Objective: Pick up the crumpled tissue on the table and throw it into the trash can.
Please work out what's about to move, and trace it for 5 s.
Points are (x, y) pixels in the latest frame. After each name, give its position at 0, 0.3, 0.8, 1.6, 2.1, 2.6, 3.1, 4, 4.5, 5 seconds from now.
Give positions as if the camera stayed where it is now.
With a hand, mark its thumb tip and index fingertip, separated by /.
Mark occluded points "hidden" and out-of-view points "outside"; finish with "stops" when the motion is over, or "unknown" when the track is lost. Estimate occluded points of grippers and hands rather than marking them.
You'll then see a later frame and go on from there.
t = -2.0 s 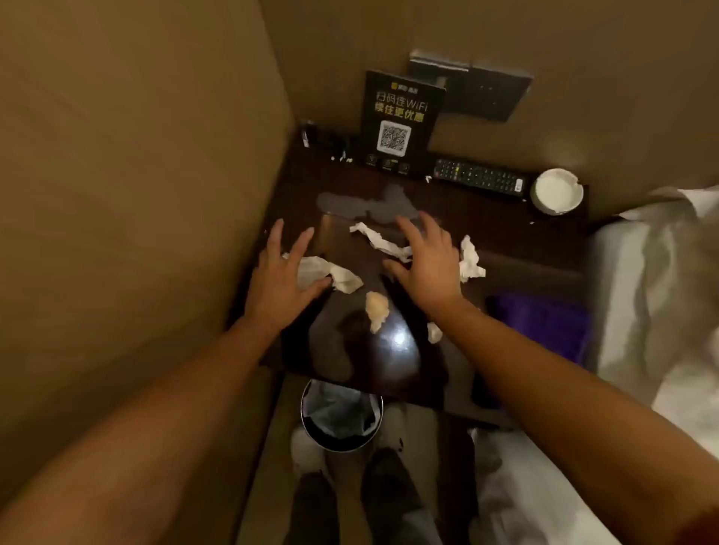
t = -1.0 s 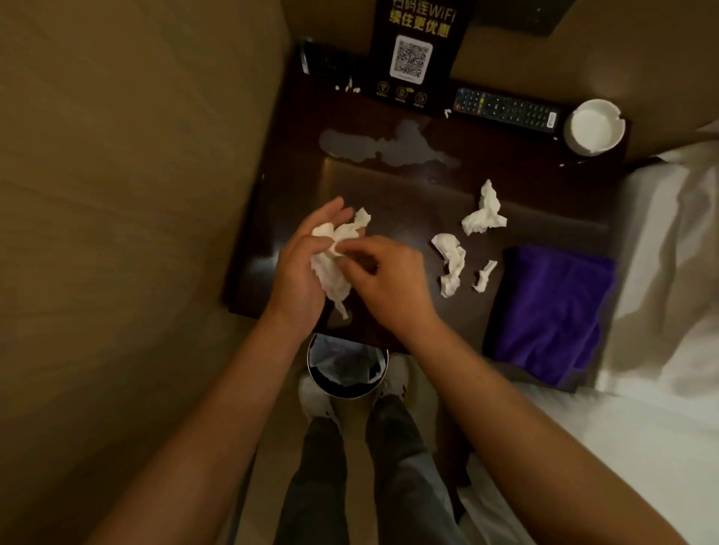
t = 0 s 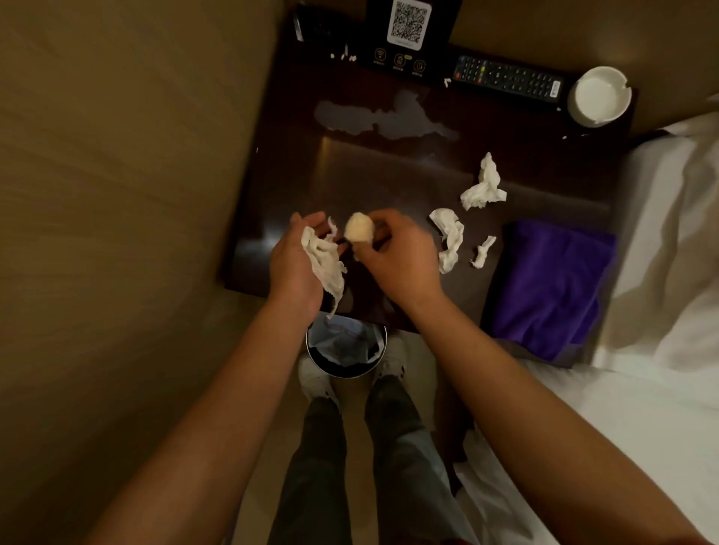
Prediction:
wide crumpled white tissue: (325, 265) (352, 286) (366, 289) (387, 269) (380, 275) (365, 285) (333, 317) (316, 372) (334, 332) hidden
twisted white tissue: (325, 240) (358, 233) (376, 241) hidden hidden hidden hidden hidden hidden hidden
beige tissue wad: (359, 228) (340, 243) (359, 259) (378, 244) (370, 250) (353, 260) (325, 292) hidden hidden hidden
long crumpled white tissue: (449, 236) (449, 236) (454, 231) (423, 220) (419, 228) (394, 247) (337, 293) hidden hidden hidden
triangular crumpled white tissue: (485, 187) (485, 187) (485, 187) (485, 187) (480, 183) (439, 233) (424, 262) (342, 350) (349, 325) hidden
left hand: (302, 214)/(327, 218) (329, 214)/(350, 227) (370, 232)/(372, 236) (385, 213)/(390, 220) (376, 213)/(382, 224) (361, 225)/(362, 235) (325, 260)/(325, 265) (321, 336)/(318, 343) (329, 318)/(334, 324) (324, 326)/(328, 327)
right hand: (356, 243)/(367, 222) (348, 254)/(358, 224) (442, 238)/(447, 224) (477, 259)/(473, 248) (472, 194)/(485, 172) (441, 236)/(440, 229) (426, 265)/(431, 260) (344, 352)/(351, 350) (356, 321)/(356, 326) (356, 326)/(350, 333)

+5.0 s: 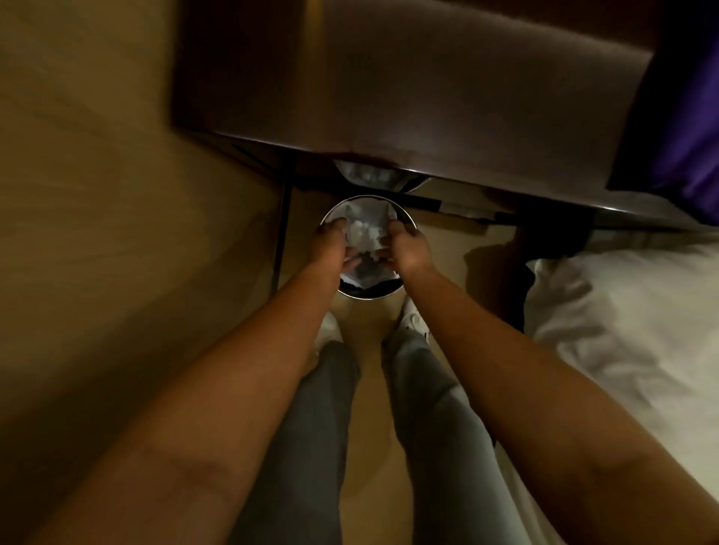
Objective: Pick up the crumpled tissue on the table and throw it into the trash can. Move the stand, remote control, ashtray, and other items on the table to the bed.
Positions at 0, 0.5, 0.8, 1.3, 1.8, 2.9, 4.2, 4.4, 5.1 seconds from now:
left hand: (344, 224)/(348, 228) (445, 182)/(447, 147) outside unknown
right hand: (387, 223)/(380, 233) (495, 213)/(484, 194) outside unknown

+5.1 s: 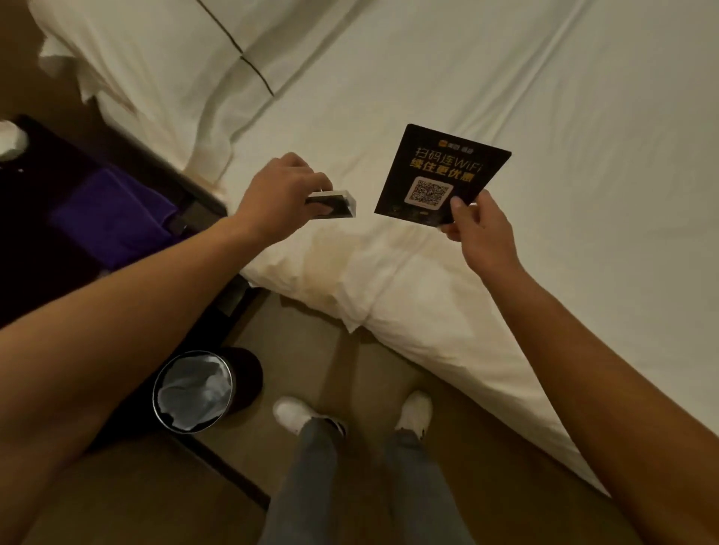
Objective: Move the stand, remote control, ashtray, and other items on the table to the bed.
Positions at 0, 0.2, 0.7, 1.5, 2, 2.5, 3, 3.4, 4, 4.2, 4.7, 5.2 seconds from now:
black WiFi QR code stand: (439, 178) (510, 211) (548, 273) (538, 289) (544, 283) stops
small dark acrylic stand: (330, 205) (409, 224) (467, 259) (462, 270) (455, 264) stops
white round ashtray: (9, 139) (9, 139) (9, 139) (9, 139) (9, 139) (9, 139) (9, 139) (9, 139) (9, 139) (9, 139) (2, 140) outside
left hand: (325, 207)/(324, 191) (409, 226)/(406, 211) (470, 258)/(471, 247) (462, 272)/(469, 257) (491, 262)/(486, 228) (377, 231)/(357, 162) (65, 235)/(4, 178) outside outside outside outside outside
right hand: (456, 197)/(452, 193) (526, 232)/(519, 226) (558, 291)/(554, 288) (537, 305)/(545, 302) (591, 285)/(634, 268) (447, 218)/(483, 157) (131, 227)/(139, 158) outside outside outside outside outside

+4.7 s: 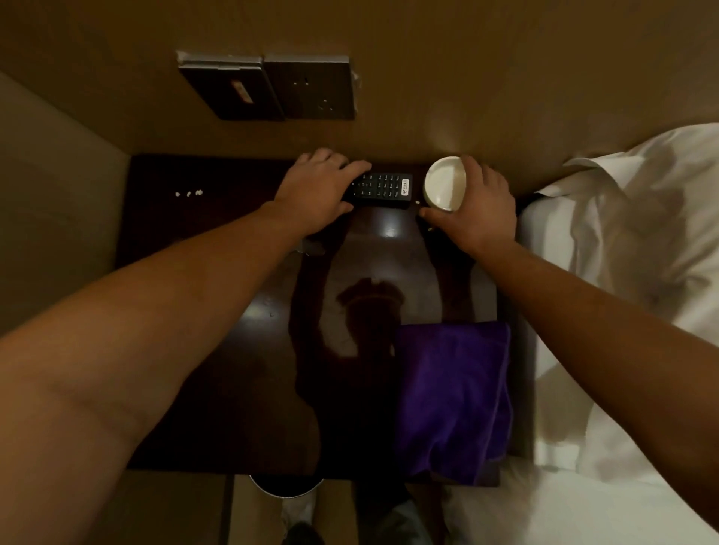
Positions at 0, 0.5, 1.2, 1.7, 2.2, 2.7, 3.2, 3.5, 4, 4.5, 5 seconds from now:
black remote control: (364, 185) (364, 181) (441, 301) outside outside outside outside outside outside outside outside
white round ashtray: (448, 184) (455, 178) (587, 386) outside outside outside outside outside outside outside outside
left hand: (348, 205)/(364, 158) (353, 196)/(371, 161) (406, 321)/(448, 277) outside outside outside outside outside outside outside outside
right hand: (423, 210)/(466, 160) (431, 200)/(480, 152) (541, 408)/(637, 369) outside outside outside outside outside outside outside outside

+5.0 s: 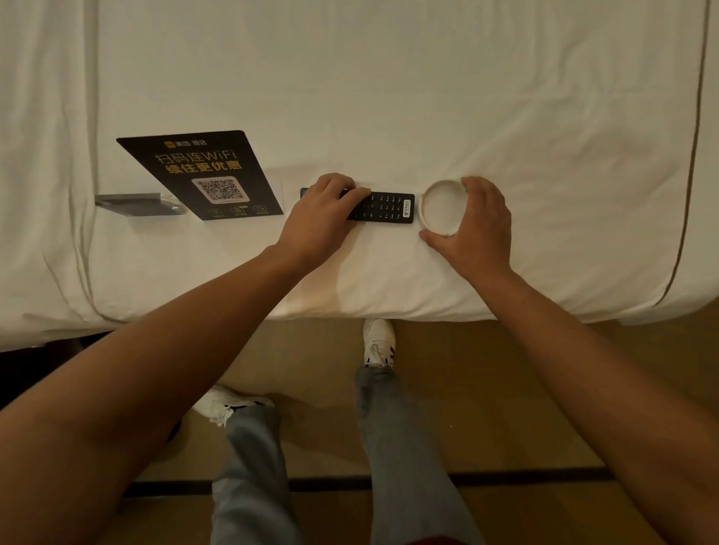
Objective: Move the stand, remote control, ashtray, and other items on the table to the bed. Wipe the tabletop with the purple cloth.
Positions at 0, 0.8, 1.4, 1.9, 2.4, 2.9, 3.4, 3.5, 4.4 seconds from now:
black remote control: (358, 206) (284, 216) hidden hidden hidden hidden hidden hidden hidden
left hand: (351, 218)/(360, 189) (191, 132)/(156, 48) outside outside outside outside outside outside outside
right hand: (421, 232)/(467, 183) (200, 58)/outside outside outside outside outside outside outside outside

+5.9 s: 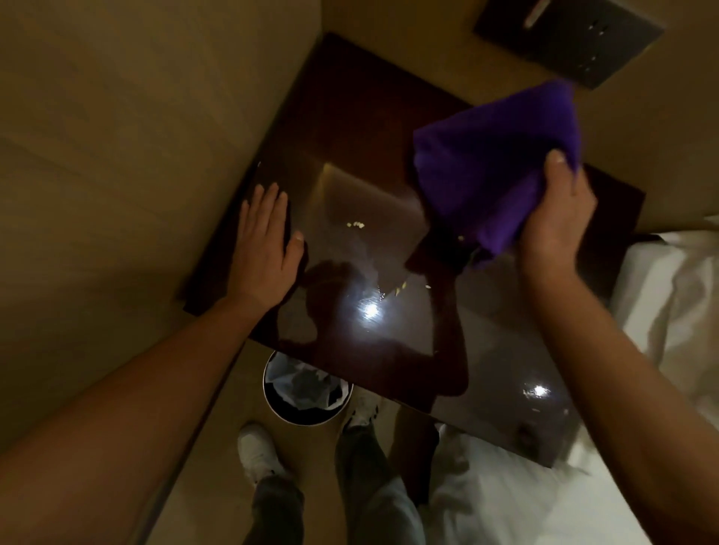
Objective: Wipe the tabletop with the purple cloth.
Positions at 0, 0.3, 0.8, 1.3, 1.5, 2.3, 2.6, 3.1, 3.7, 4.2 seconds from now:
purple cloth: (498, 166) (502, 182) (399, 203) (324, 290) (311, 320) (304, 414) (465, 302) (515, 276) (368, 361) (287, 399)
left hand: (294, 228)/(279, 192) (298, 231)/(281, 195) (271, 258)/(258, 226) (242, 263)/(249, 234) (245, 275)/(249, 245) (271, 260)/(262, 235) (298, 254)/(285, 230) (301, 272)/(289, 243) (297, 272)/(290, 246) (259, 306)/(263, 273)
right hand: (548, 160)/(534, 151) (470, 185)/(479, 164) (361, 242)/(358, 202) (292, 341)/(284, 305) (272, 366)/(269, 333) (326, 427)/(321, 383) (509, 322)/(508, 291) (477, 295)/(491, 262) (332, 424)/(329, 384) (288, 439)/(284, 400)

